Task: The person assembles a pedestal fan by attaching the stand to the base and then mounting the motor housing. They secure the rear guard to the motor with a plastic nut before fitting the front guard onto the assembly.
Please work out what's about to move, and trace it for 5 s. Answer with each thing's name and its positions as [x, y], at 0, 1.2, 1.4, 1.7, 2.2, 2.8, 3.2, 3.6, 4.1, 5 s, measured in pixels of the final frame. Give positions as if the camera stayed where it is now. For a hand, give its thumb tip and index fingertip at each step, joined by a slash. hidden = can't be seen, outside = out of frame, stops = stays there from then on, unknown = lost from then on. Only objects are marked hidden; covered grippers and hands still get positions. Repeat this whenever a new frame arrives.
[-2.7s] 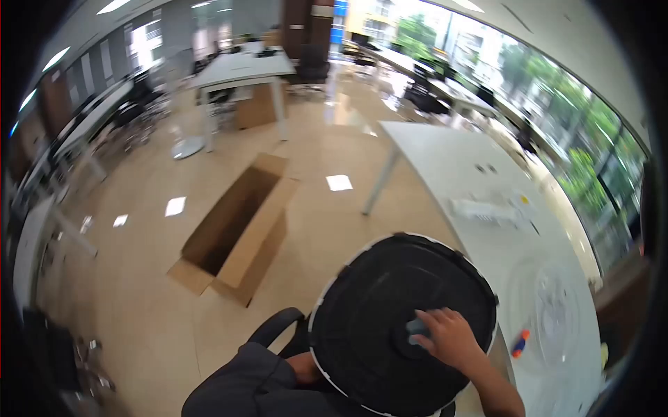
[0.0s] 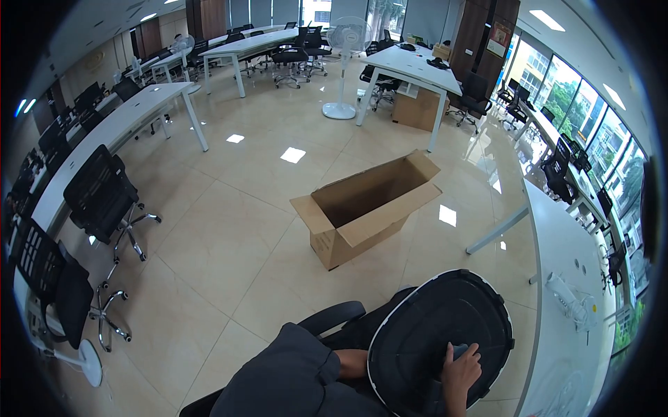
white fan base with stand pole: [438, 344] [464, 288] [489, 263] [497, 258] [468, 289] [448, 300] [454, 293] [454, 301] [507, 301] [507, 301]
right hand: [453, 348]/[472, 352] [456, 376]/[490, 361] [449, 369]/[463, 349] [467, 354]/[470, 336] [480, 294]/[473, 302] [459, 299]/[454, 304] [452, 304]/[455, 296] [455, 293]/[452, 296] [519, 301]/[506, 307] [572, 383]/[567, 394]

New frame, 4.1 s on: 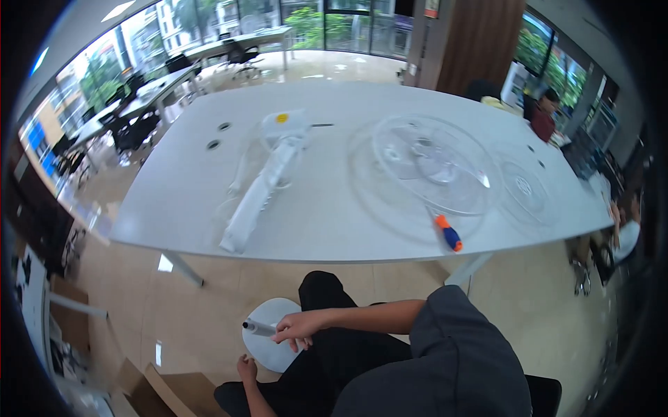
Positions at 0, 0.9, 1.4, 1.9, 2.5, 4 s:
white fan motor housing with control column: [273, 167] [273, 167] [273, 167] [275, 164] [291, 226] [258, 252]
left hand: [251, 359]/[246, 356] [285, 364]/[279, 361] [256, 326]/[247, 320] [262, 206]/[251, 195] [266, 306]/[247, 291] [237, 322]/[226, 319]
right hand: [274, 338]/[282, 342] [378, 142]/[390, 145] [378, 149]/[391, 140] [302, 154]/[312, 159] [294, 198]/[281, 198] [215, 309]/[214, 293]

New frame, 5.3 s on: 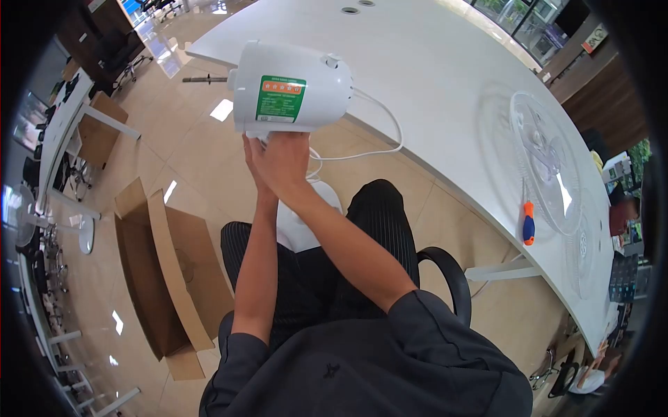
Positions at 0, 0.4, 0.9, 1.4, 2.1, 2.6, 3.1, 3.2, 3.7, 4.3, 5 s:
white fan motor housing with control column: [287, 104] [248, 133] [245, 132] [263, 129] [243, 120] [249, 123] [300, 121] [300, 105] [266, 102] [261, 113] [266, 113]
left hand: [296, 150]/[270, 125] [266, 153]/[264, 135] [264, 153]/[263, 135] [263, 163]/[261, 144] [271, 159]/[267, 143] [282, 154]/[279, 132] [298, 162]/[281, 142] [299, 155]/[271, 136] [295, 148]/[259, 133] [292, 151]/[255, 136] [288, 149]/[256, 137]
right hand: [254, 136]/[271, 119] [437, 175]/[431, 159] [521, 110]/[526, 117] [523, 112]/[526, 112] [539, 75]/[537, 73] [315, 183]/[315, 183] [316, 186]/[310, 186] [310, 185]/[307, 184] unknown

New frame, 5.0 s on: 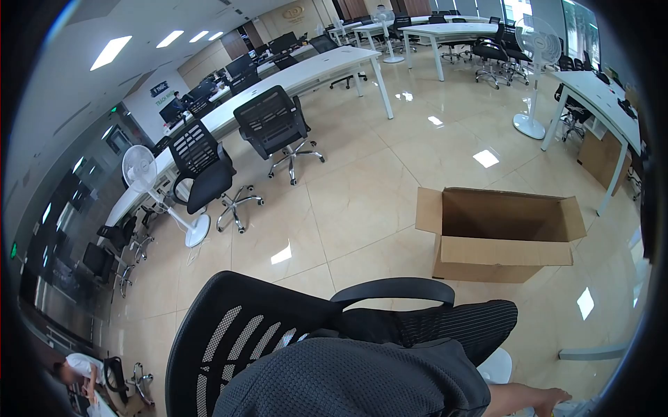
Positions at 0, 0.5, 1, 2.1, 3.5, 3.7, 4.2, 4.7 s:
left hand: outside/[570, 396] outside/[561, 391] outside/[560, 411] stops

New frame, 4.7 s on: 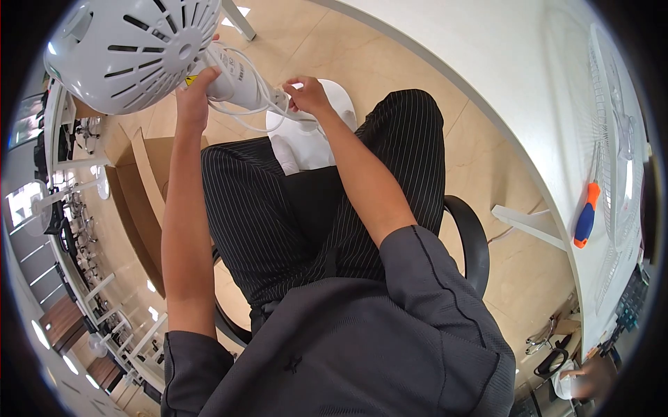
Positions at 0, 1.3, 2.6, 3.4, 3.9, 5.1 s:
white fan motor housing with control column: [155, 54] [171, 50] [173, 49] [180, 46] [181, 47] [153, 63]
left hand: [212, 68]/[210, 44] [218, 70]/[212, 55] [215, 76]/[212, 55] [218, 77]/[215, 60] [219, 77]/[216, 63] [206, 77]/[209, 66]
right hand: [282, 88]/[287, 85] [280, 94]/[285, 103] [283, 98]/[289, 96] [279, 93]/[286, 99] [282, 89]/[287, 102] [278, 104]/[276, 99]

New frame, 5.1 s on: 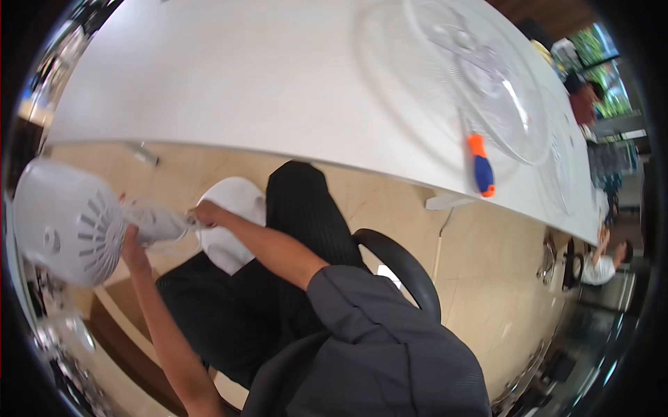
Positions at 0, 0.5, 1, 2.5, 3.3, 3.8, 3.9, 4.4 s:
white fan base with stand pole: [231, 223] [231, 223] [231, 223] [215, 232] [226, 223] stops
white fan motor housing with control column: [89, 224] [88, 223] [102, 219] [76, 202] [73, 195] [70, 202] stops
left hand: [131, 227]/[130, 215] [135, 225]/[125, 205] [143, 229]/[133, 218] [127, 213]/[108, 234] [125, 206]/[110, 216] [164, 291]/[138, 288] [167, 299]/[146, 297] [189, 311]/[173, 308]
right hand: [195, 224]/[192, 220] [190, 219]/[192, 215] [192, 224]/[189, 219] [235, 261]/[234, 246] [513, 62]/[512, 61] [429, 30]/[435, 29] [431, 32]/[435, 30] [478, 43]/[490, 40]

